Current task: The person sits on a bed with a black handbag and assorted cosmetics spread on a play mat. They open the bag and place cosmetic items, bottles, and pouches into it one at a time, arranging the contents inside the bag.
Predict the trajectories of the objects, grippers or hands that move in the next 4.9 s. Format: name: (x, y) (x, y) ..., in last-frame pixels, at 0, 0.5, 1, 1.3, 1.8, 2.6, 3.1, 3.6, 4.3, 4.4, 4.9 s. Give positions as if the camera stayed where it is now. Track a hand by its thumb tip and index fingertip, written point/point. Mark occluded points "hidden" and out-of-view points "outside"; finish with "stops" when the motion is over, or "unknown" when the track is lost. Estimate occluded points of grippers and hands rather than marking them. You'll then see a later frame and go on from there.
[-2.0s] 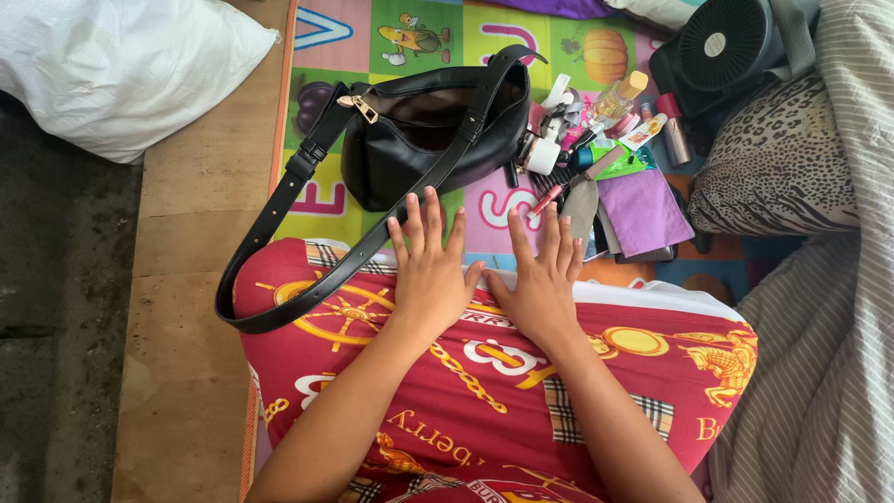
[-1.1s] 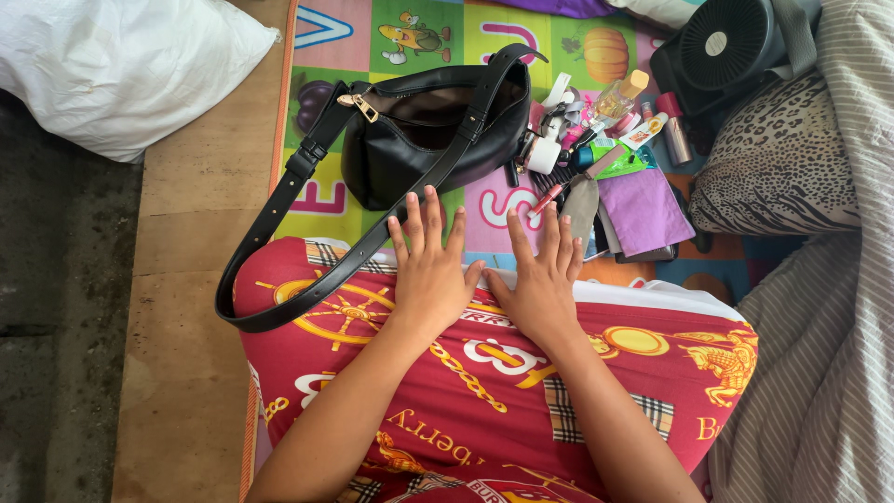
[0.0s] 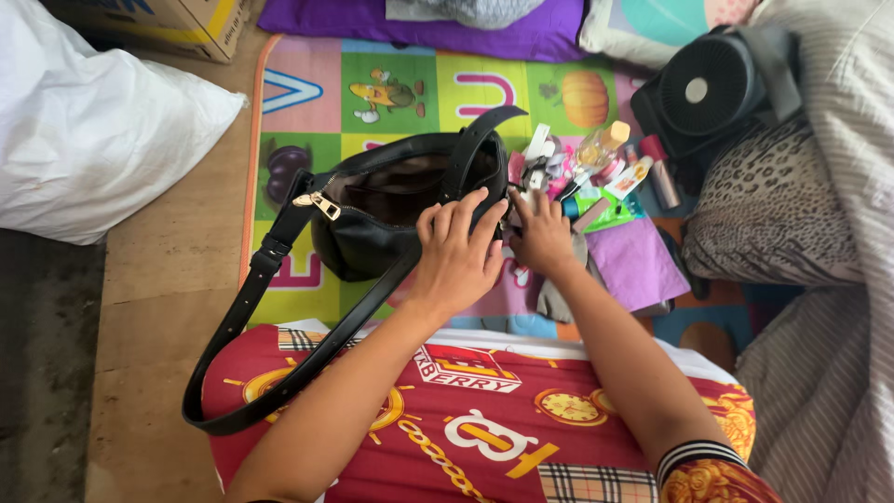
black handbag: (405, 204) (406, 207) (406, 207) (406, 207) (406, 207) (406, 207) (406, 207) (406, 207) (406, 207) (406, 207) (405, 228)
purple flat pouch: (636, 264) (624, 269) (600, 273) (588, 283) (656, 286) (628, 267) stops
grey drawstring pouch: (553, 298) (553, 298) (553, 298) (553, 298) (553, 298) (576, 296) (544, 292) (523, 281) (471, 230) (467, 222) (428, 173)
left hand: (497, 246)/(503, 205) (508, 311)/(526, 281) (513, 309)/(523, 278) (513, 305)/(520, 274) (513, 298)/(531, 269) (513, 267)/(511, 233) (513, 234)/(512, 223) (496, 212)/(494, 207) (459, 188)/(458, 178) (416, 173)/(420, 169) (444, 314)/(409, 271)
right hand: (514, 242)/(515, 187) (604, 245)/(657, 216) (615, 239)/(647, 213) (607, 242)/(614, 225) (588, 245)/(598, 233) (568, 272)/(559, 233) (531, 261)/(505, 235) (511, 211)/(509, 199) (485, 216)/(474, 199) (479, 216)/(474, 196) (443, 191)/(445, 165)

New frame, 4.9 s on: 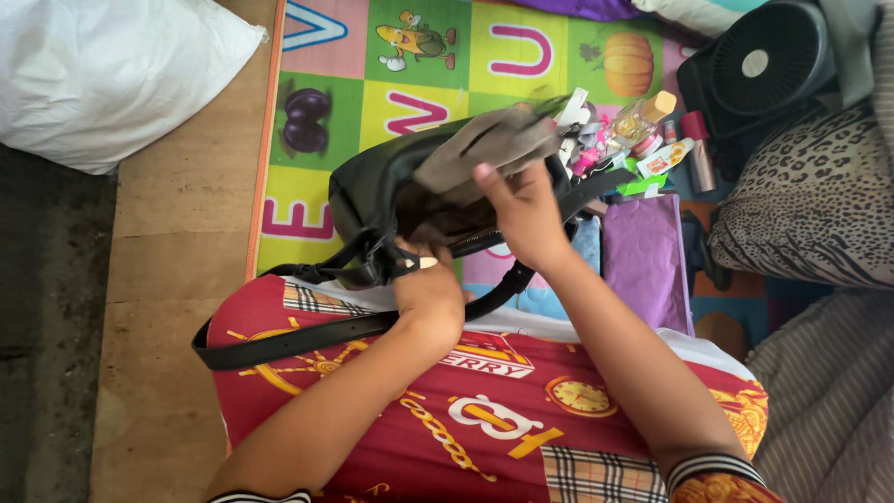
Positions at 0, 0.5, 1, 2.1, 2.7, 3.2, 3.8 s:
black handbag: (433, 203) (436, 196) (429, 186) (433, 177) (440, 175) (438, 188) (435, 189)
grey drawstring pouch: (485, 151) (510, 152) (457, 186) hidden hidden (429, 182) (429, 182)
left hand: (466, 297)/(433, 248) (424, 190)/(427, 175) (422, 209)/(420, 199) (424, 209)/(419, 197) (473, 196)/(463, 163) (525, 218)/(520, 163) (521, 213)/(517, 164)
right hand: (485, 168)/(489, 139) (497, 164)/(516, 134) (478, 191)/(467, 161) (436, 178)/(437, 177) (510, 227)/(487, 202) (612, 199)/(608, 188) (619, 192)/(624, 175)

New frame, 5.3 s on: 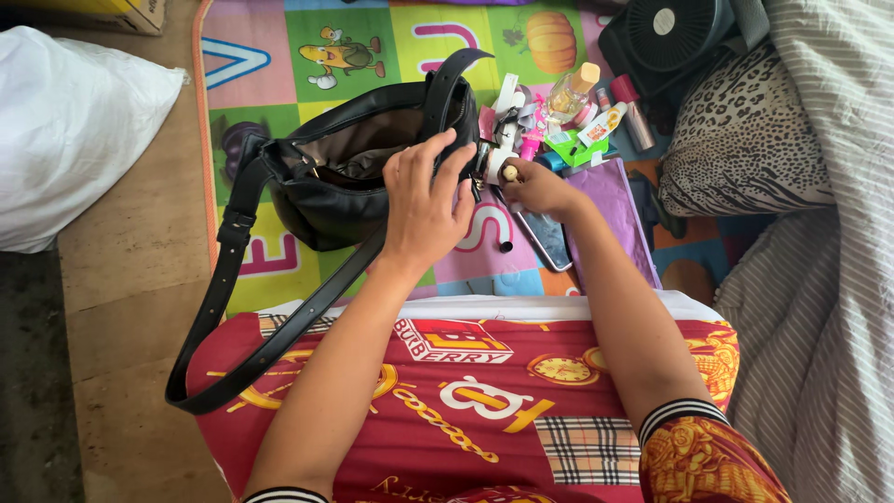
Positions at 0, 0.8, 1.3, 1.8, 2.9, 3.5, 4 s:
small black cap: (504, 245) (479, 226) (464, 214) (451, 213) (451, 199) (461, 219) (463, 220)
black eyeliner pen with gold tip: (510, 173) (501, 232) (491, 184) (491, 185) (491, 208) (497, 194) (499, 231)
left hand: (465, 183)/(469, 145) (489, 247)/(474, 232) (475, 218)/(464, 211) (466, 209)/(462, 212) (463, 195)/(471, 201) (474, 218)/(468, 223) (477, 220)/(469, 212)
right hand: (501, 194)/(497, 186) (508, 257)/(517, 232) (472, 198)/(491, 212) (482, 200)/(496, 201) (487, 225)/(488, 214) (490, 212)/(492, 213) (497, 209)/(512, 217)

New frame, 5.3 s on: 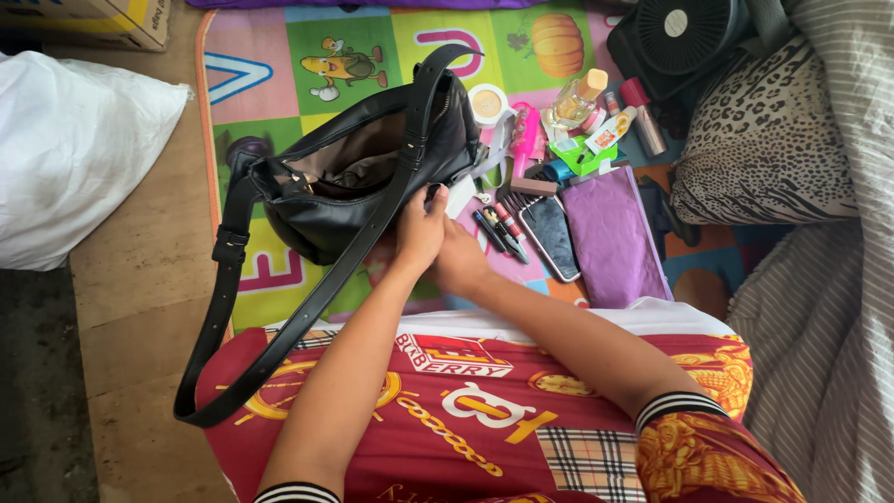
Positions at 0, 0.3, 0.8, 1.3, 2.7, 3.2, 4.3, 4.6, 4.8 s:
small clear bottle: hidden hidden (482, 177) (495, 190) (500, 179) (498, 173) (481, 171) (478, 175) (466, 176)
small black cap: (433, 194) (446, 195) (458, 198) (464, 191) (475, 186) (478, 176) (460, 171) (455, 173) (439, 174)
white handheld gadget: (460, 197) (427, 251) stops
left hand: (444, 188)/(439, 183) (457, 197)/(449, 188) (467, 204)/(460, 181) (474, 201)/(461, 182) (485, 200)/(473, 180) (466, 178)/(471, 182) (468, 183)/(459, 156) (462, 187)/(456, 162) (448, 181)/(445, 154)
right hand: (428, 265)/(425, 227) (483, 159)/(482, 154) (485, 180)/(494, 167) (510, 200)/(505, 183) (518, 182)/(512, 165) (516, 181)/(512, 162) (480, 188)/(477, 159) (471, 196)/(462, 165) (458, 192)/(450, 162)

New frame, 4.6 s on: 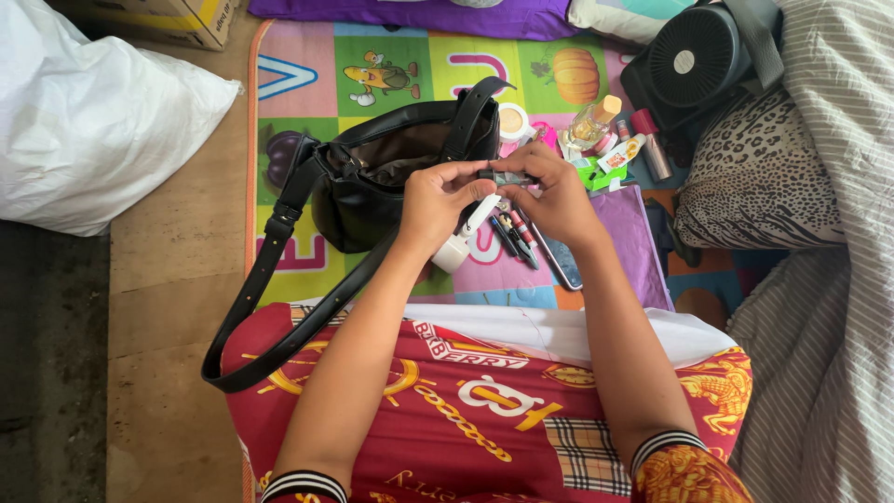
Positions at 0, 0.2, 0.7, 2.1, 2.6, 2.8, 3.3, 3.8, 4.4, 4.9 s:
black handbag: (397, 170) (397, 170) (399, 171) (408, 180) (406, 184) (402, 186) (408, 184) stops
small clear bottle: (507, 177) (497, 177) (462, 96) hidden hidden hidden hidden hidden hidden hidden
small black cap: (485, 175) (472, 173) (460, 72) hidden hidden hidden hidden hidden hidden hidden
dark mascara tube: (503, 238) (503, 238) (503, 238) (503, 238) (503, 238) (503, 238) (503, 238) (496, 219) (502, 147) hidden
left hand: (491, 188)/(486, 165) (481, 180)/(478, 155) (446, 202)/(413, 177) (454, 264)/(405, 209) (442, 254)/(397, 201) (430, 238)/(384, 190) (392, 215)/(394, 211) (395, 219)/(396, 210) (399, 227)/(398, 209) (400, 226)/(398, 213)
right hand: (499, 197)/(494, 166) (487, 192)/(483, 163) (455, 95)/(460, 61) (449, 186)/(440, 174) (414, 199)/(407, 200) (415, 202)/(419, 196) (438, 198)/(431, 193) (494, 236)/(503, 232) (511, 163)/(510, 148) (428, 212)/(420, 207)

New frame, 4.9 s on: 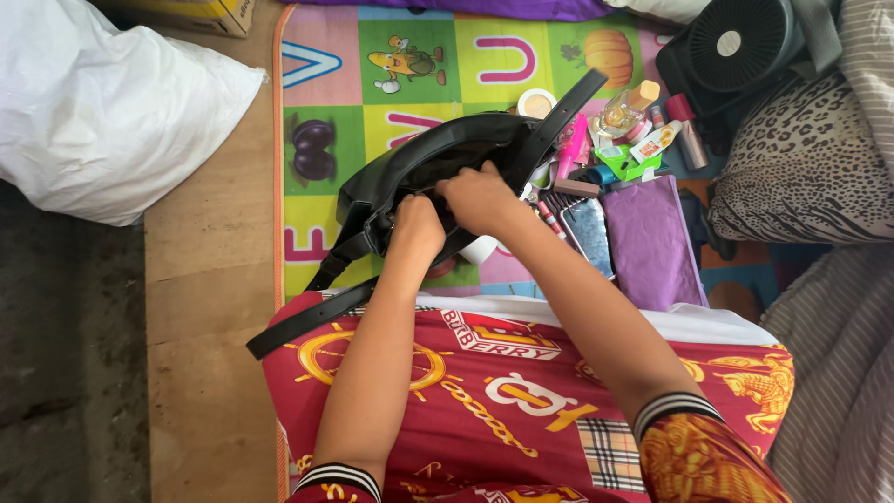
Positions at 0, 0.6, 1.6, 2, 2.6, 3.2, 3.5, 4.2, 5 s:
pink lip gloss tube: (550, 219) hidden (572, 188) (442, 180) hidden hidden hidden hidden hidden
black eyeliner pen with gold tip: (557, 233) (557, 233) (557, 233) (557, 233) (557, 233) (557, 233) (557, 233) (557, 233) (546, 212)
left hand: (427, 220)/(425, 206) (433, 216)/(423, 197) (448, 219)/(426, 191) (441, 211)/(426, 187) (448, 208)/(424, 185) (467, 216)/(426, 189) (470, 220)/(425, 190) (467, 224)/(422, 187) (434, 210)/(424, 193)
right hand: (457, 206)/(448, 200) (500, 211)/(502, 200) (570, 205)/(578, 197) (455, 193)/(459, 184) (455, 185)/(450, 178) (577, 217)/(589, 217) (578, 213)/(590, 220) (476, 206)/(470, 199) (541, 219)/(556, 205)

